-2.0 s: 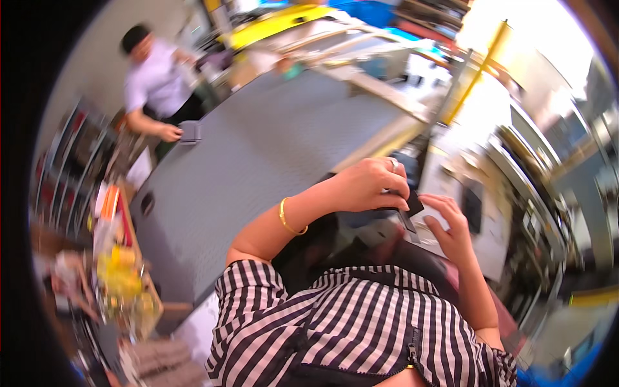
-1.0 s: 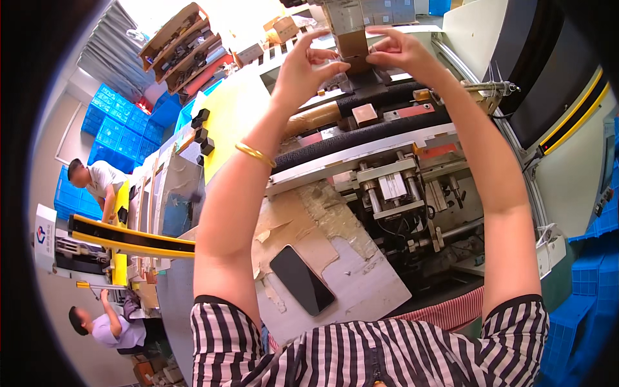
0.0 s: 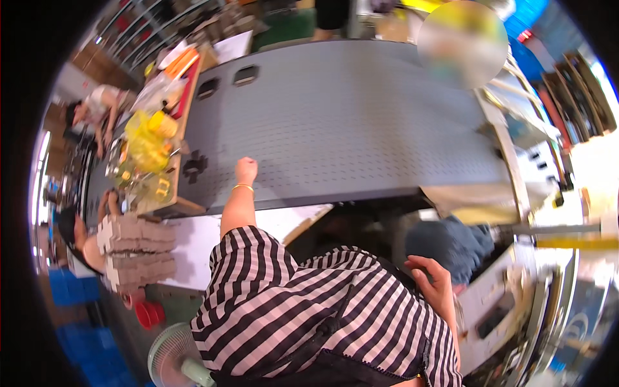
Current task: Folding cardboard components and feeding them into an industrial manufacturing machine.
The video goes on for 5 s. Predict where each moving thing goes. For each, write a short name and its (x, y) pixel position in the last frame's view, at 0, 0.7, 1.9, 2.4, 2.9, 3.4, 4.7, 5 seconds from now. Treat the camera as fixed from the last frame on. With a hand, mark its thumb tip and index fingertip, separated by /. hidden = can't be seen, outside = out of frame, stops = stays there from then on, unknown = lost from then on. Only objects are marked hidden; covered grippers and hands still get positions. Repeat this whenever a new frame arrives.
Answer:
black cardboard box blank: (194, 166) (206, 162) (536, 355) (557, 351) hidden hidden hidden hidden
black cardboard box blank: hidden hidden hidden hidden (219, 196) (201, 167) (512, 382) (537, 370)
left hand: (254, 161)/(253, 162) (207, 167)/(208, 167) (536, 343)/(545, 341) (559, 345)/(581, 331) (426, 161)/(425, 161) (204, 179)/(197, 174) (497, 352)/(504, 352) (527, 347)/(539, 345)
right hand: (416, 271)/(412, 257) (361, 236)/(358, 221) (535, 357)/(543, 351) (560, 377)/(567, 371) (439, 323)/(439, 310) (359, 221)/(352, 207) (493, 364)/(508, 356) (525, 361)/(540, 359)

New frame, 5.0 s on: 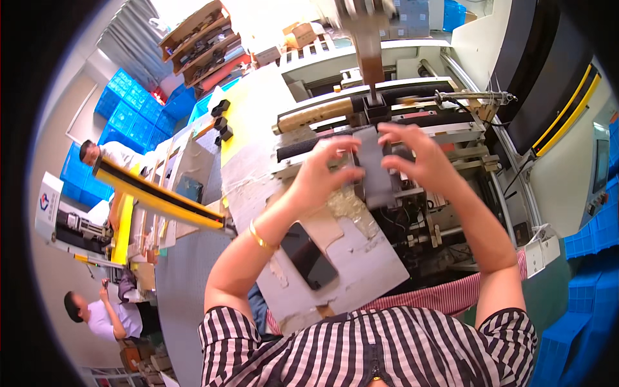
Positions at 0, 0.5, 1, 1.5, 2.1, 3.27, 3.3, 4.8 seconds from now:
black cardboard box blank: (373, 166) (382, 77) hidden hidden hidden hidden hidden hidden
black cardboard box blank: hidden hidden outside outside (199, 386) (379, 88) (380, 82) hidden
left hand: (358, 176)/(358, 147) (380, 86)/(347, 39) (210, 300)/(211, 297) outside (217, 365)/(219, 363) (366, 96)/(355, 69) (366, 81)/(352, 56) outside
right hand: (388, 164)/(384, 126) (415, 39)/(411, 23) (298, 332)/(291, 328) (240, 369)/(236, 366) (247, 364)/(239, 362) (390, 87)/(388, 69) (389, 73)/(387, 57) (242, 374)/(239, 371)

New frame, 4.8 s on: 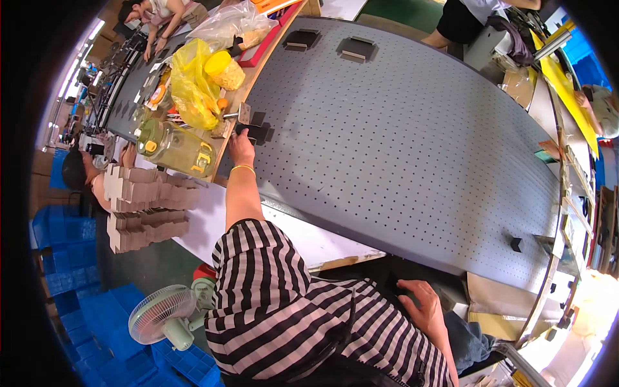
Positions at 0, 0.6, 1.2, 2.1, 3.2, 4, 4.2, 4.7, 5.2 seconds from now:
black cardboard box blank: (255, 130) (457, 362) outside hidden hidden hidden hidden hidden hidden
black cardboard box blank: hidden hidden hidden hidden (255, 130) outside outside outside hidden
left hand: (246, 137)/(243, 132) (457, 361)/(463, 354) outside outside (247, 137)/(249, 134) outside outside outside outside
right hand: (402, 298)/(403, 283) (462, 380)/(479, 371) outside outside (401, 299)/(404, 282) outside outside outside outside

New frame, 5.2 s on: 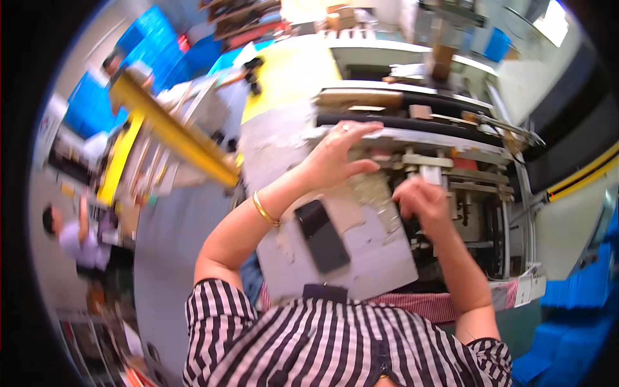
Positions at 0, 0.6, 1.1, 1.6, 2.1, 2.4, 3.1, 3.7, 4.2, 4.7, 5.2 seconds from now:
black cardboard box blank: hidden outside outside (149, 371) (292, 308) (394, 227) (440, 78) hidden hidden hidden hidden
black cardboard box blank: hidden hidden hidden hidden hidden hidden hidden outside outside (174, 335) (304, 290)
left hand: (374, 166)/(380, 128) (206, 367)/(205, 368) outside (181, 341)/(183, 340) (280, 294)/(274, 284) (364, 222)/(369, 203) (411, 120)/(400, 68) (197, 344)/(200, 344) outside (185, 330)/(184, 328) (308, 294)/(307, 284)
right hand: (403, 190)/(396, 197) outside (130, 385)/outside outside (315, 293)/(303, 269) (399, 222)/(404, 184) (471, 111)/(454, 116) (241, 309)/(266, 316) (206, 334)/(206, 331) (212, 327)/(211, 325) (337, 284)/(328, 261)

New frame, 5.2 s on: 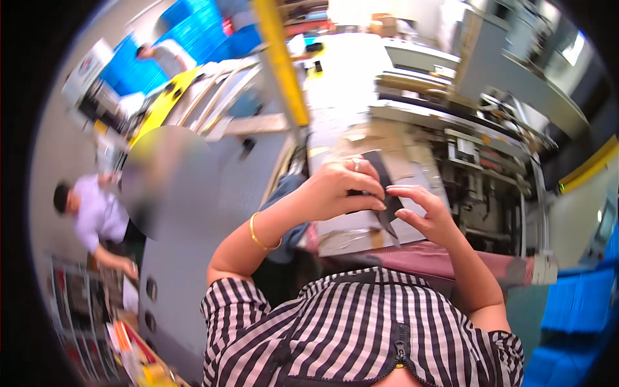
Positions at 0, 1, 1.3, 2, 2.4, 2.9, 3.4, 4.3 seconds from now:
black cardboard box blank: (380, 198) (473, 78) hidden hidden hidden hidden hidden hidden
black cardboard box blank: hidden hidden (176, 356) (209, 377) (201, 353) (241, 259) (464, 168) hidden
left hand: (377, 209)/(379, 198) (459, 97)/(455, 58) (308, 165)/(308, 154) (214, 377)/(206, 380) (201, 355)/(202, 354) (270, 245)/(267, 234) (428, 180)/(438, 164) (397, 140)/(401, 120)
right hand: (397, 214)/(392, 191) (504, 86)/(499, 81) (386, 221)/(379, 218) (225, 293)/(221, 293) (235, 304)/(231, 302) (302, 236)/(290, 219) (454, 181)/(461, 153) (422, 174)/(425, 179)

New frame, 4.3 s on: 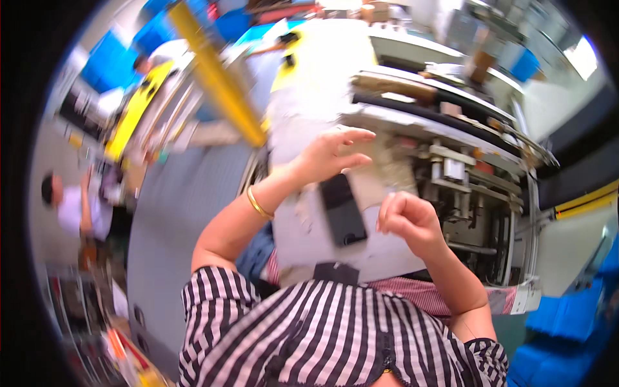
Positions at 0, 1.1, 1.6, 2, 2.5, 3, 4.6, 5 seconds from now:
black cardboard box blank: hidden (195, 372) (176, 296) (318, 255) (455, 127) (472, 85) hidden hidden
left hand: (366, 163)/(372, 136) (198, 378)/(194, 377) (176, 299)/(173, 296) (302, 268)/(300, 254) (447, 118)/(450, 94) (441, 116)/(440, 77) (192, 351)/(193, 351) (195, 363)/(189, 363)
right hand: (386, 222)/(390, 226) (127, 357)/(131, 357) (177, 314)/(178, 310) (335, 264)/(329, 241) (468, 122)/(468, 103) (499, 117)/(488, 120) (221, 303)/(230, 304) (224, 236)/(223, 234)

